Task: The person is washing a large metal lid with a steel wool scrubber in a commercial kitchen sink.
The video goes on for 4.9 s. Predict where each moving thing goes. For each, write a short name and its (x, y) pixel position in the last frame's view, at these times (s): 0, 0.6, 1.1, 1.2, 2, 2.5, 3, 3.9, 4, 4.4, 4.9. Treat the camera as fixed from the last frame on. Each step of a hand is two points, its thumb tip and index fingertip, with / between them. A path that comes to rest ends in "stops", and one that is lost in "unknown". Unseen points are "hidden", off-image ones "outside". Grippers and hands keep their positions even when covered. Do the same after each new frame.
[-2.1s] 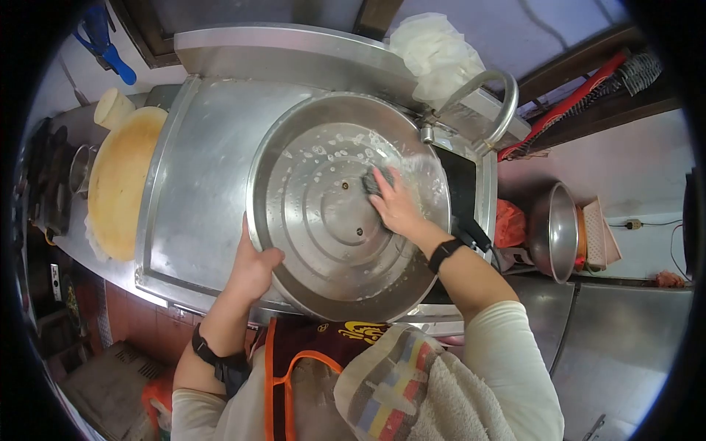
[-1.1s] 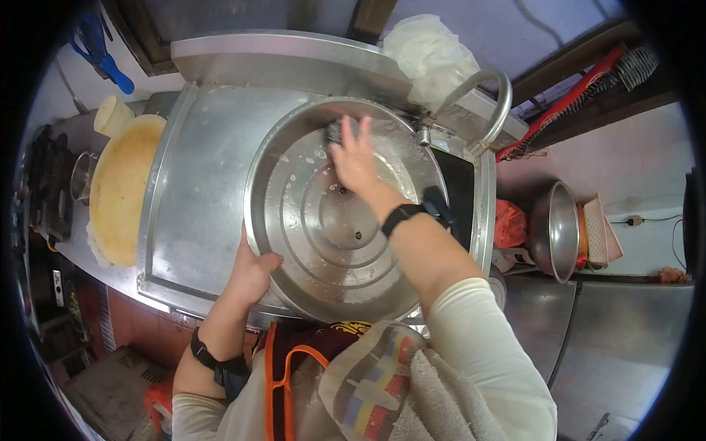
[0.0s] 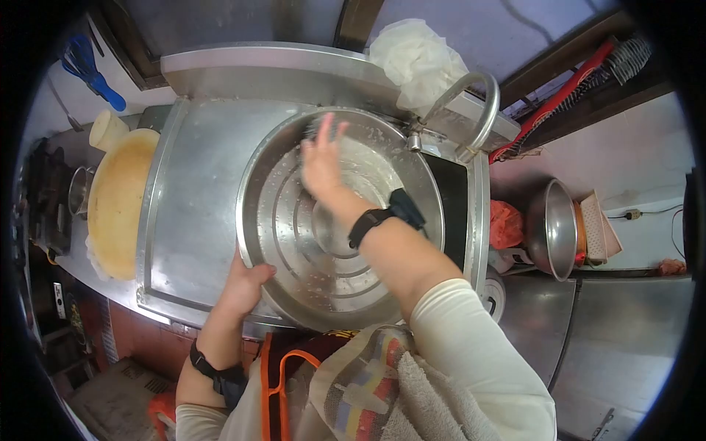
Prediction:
large metal lid with black handle: (340, 218) (339, 220) (340, 219) (339, 221) (339, 221) (341, 226) (338, 223) (343, 228) (342, 225) (348, 228) (365, 243)
steel wool scrubber: (317, 130) (371, 239) (286, 166) (267, 197) (339, 162) (327, 294) (368, 174) (400, 189) (393, 171) (271, 214) (397, 247)
left hand: (269, 265)/(267, 241) (270, 265)/(264, 232) (268, 260)/(264, 235) (269, 260)/(264, 234) (267, 261)/(266, 239) (269, 264)/(264, 229) (270, 263)/(261, 226) (273, 266)/(261, 225) (272, 264)/(259, 224) (271, 260)/(258, 219) (304, 336)/(298, 321)
right hand: (306, 142)/(332, 115) (375, 256)/(373, 228) (276, 185)/(282, 148) (270, 224)/(265, 184) (332, 180)/(337, 150) (340, 316)/(319, 287) (361, 189)/(366, 159) (398, 209)/(390, 182) (386, 192)/(383, 162) (276, 247)/(265, 202) (398, 265)/(398, 234)

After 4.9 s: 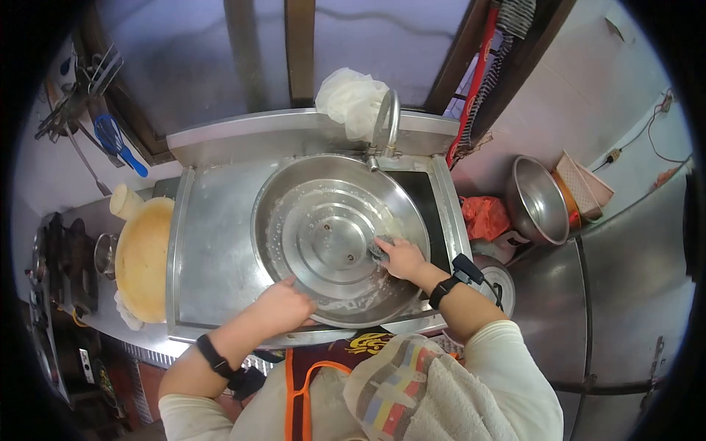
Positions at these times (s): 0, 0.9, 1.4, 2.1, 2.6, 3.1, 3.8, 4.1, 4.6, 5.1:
large metal lid with black handle: (341, 240) (402, 241) (372, 210) (295, 218) (266, 235) (269, 239) (276, 233) (274, 235) (258, 217) (255, 209)
steel wool scrubber: (379, 250) (406, 204) (309, 230) (214, 200) (207, 313) (300, 245) (253, 303) (313, 302) (348, 190) (334, 187)
left hand: (308, 326)/(301, 313) (340, 221)/(333, 239) (283, 237)/(307, 242) (203, 281)/(218, 264) (205, 303)/(216, 285) (212, 295)/(225, 284) (218, 287)/(234, 278) (219, 286)/(236, 278) (185, 254)/(201, 240) (185, 262)/(197, 242)
right hand: (385, 264)/(379, 240) (409, 233)/(409, 191) (317, 253)/(313, 220) (220, 231)/(205, 190) (226, 332)/(203, 316) (310, 260)/(298, 244) (271, 319)/(250, 302) (332, 313)/(317, 312) (349, 214)/(340, 181) (350, 200)/(333, 179)

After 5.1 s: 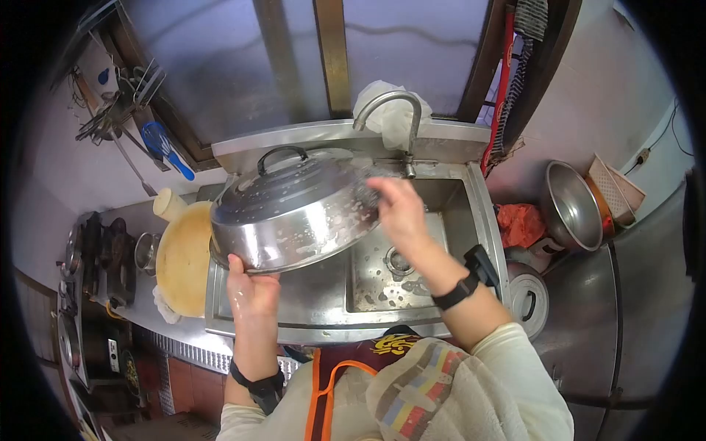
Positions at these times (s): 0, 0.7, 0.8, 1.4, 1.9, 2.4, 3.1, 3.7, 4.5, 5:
large metal lid with black handle: (298, 209) (292, 212) (285, 213) (277, 220) (263, 218) (287, 209) (336, 229) (288, 239) (263, 259) (297, 255)
steel wool scrubber: (371, 190) (321, 243) (352, 232) (329, 194) (312, 261) (302, 200) (322, 121) (371, 152) (370, 175) (390, 126)
left hand: (230, 254)/(242, 237) (244, 256)/(259, 238) (240, 256)/(256, 237) (277, 252)/(300, 229) (311, 280)/(305, 247) (319, 325)/(335, 283) (321, 339)/(329, 319) (197, 296)/(200, 283) (149, 311)/(168, 294) (180, 293)/(200, 308)
right hand: (386, 202)/(370, 182) (338, 261)/(319, 253) (364, 247)/(348, 238) (336, 217)/(320, 197) (334, 273)/(309, 267) (319, 220)/(289, 195) (324, 124)/(322, 115) (357, 137)/(343, 132) (377, 180)/(352, 152) (410, 142)/(369, 101)

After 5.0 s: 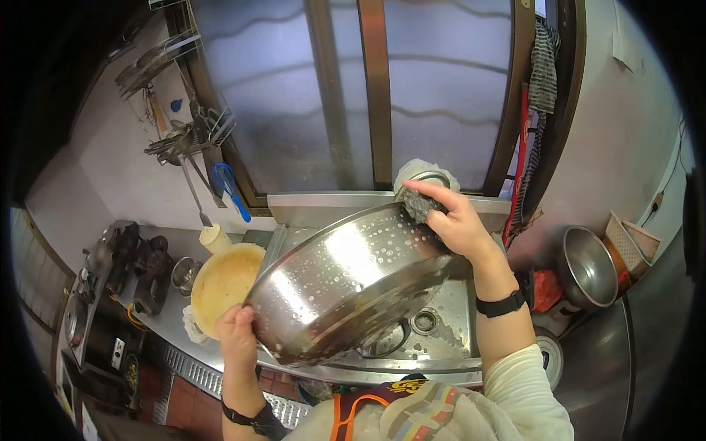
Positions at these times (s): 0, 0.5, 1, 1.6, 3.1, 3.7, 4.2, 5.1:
large metal lid with black handle: (347, 287) (336, 269) (340, 266) (338, 263) (342, 264) (331, 264) (336, 265) (366, 267)
steel wool scrubber: (420, 203) (389, 189) (396, 182) (342, 224) (410, 198) (395, 204) (417, 236) (445, 201)
left hand: (244, 302)/(254, 319) (261, 298)/(277, 312) (254, 305)/(274, 315) (256, 298)/(268, 291) (256, 302)/(269, 295) (250, 303)/(264, 298) (232, 313)/(247, 299) (274, 337)/(274, 310)
right hand: (433, 215)/(407, 184) (398, 189)/(393, 169) (402, 190)/(399, 175) (352, 247)/(353, 200) (415, 200)/(412, 185) (394, 221)/(395, 195) (419, 219)/(414, 209) (438, 193)/(426, 177)

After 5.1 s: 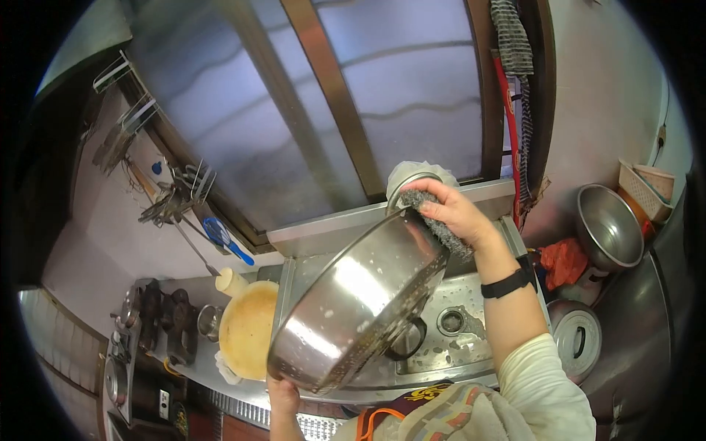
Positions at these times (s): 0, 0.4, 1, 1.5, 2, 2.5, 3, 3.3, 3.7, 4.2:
large metal lid with black handle: (359, 302) (364, 297) (375, 282) (353, 285) (376, 302) (384, 298) (388, 304) (393, 303) (397, 303) (399, 309)
steel wool scrubber: (429, 213) (339, 259) (339, 300) (383, 311) (379, 269) (363, 318) (392, 293) (386, 320) (388, 323) (405, 272)
left hand: (286, 381)/(285, 353) (312, 352)/(321, 364) (318, 347)/(326, 357) (294, 346)/(308, 354) (310, 345)/(330, 351) (321, 344)/(337, 357) (334, 346)/(347, 364) (337, 345)/(350, 362) (342, 344)/(356, 355) (348, 344)/(359, 362)
right hand: (419, 207)/(403, 191) (351, 287)/(332, 252) (345, 324)/(352, 281) (383, 318)/(385, 302) (382, 283)/(373, 267) (373, 330)/(360, 319) (400, 304)/(398, 291) (395, 326)/(391, 314) (396, 332)/(389, 323) (420, 282)/(416, 278)

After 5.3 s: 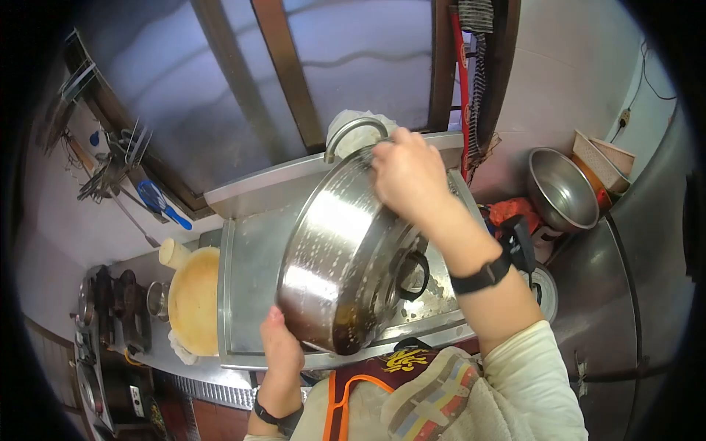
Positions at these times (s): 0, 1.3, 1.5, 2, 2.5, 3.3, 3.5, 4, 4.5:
large metal lid with black handle: (351, 251) (336, 277) (331, 280) (352, 261) (375, 249) (378, 246) (379, 248) (363, 246) (362, 241)
steel wool scrubber: (382, 157) (389, 174) (332, 185) (353, 210) (346, 253) (368, 232) (411, 179) (421, 180) (364, 255)
left hand: (274, 307)/(285, 293) (233, 305)/(247, 309) (249, 297)/(265, 316) (286, 305)/(298, 322) (305, 297)/(312, 313) (320, 289)/(324, 307) (321, 290)/(324, 308) (300, 295)/(311, 310) (288, 292)/(304, 311)
right hand: (381, 164)/(381, 160) (385, 174)/(373, 164) (338, 213)/(324, 192) (362, 231)/(352, 220) (353, 273)/(349, 263) (373, 248)/(374, 243) (417, 188)/(415, 185) (412, 192)/(416, 185) (356, 275)/(353, 253)

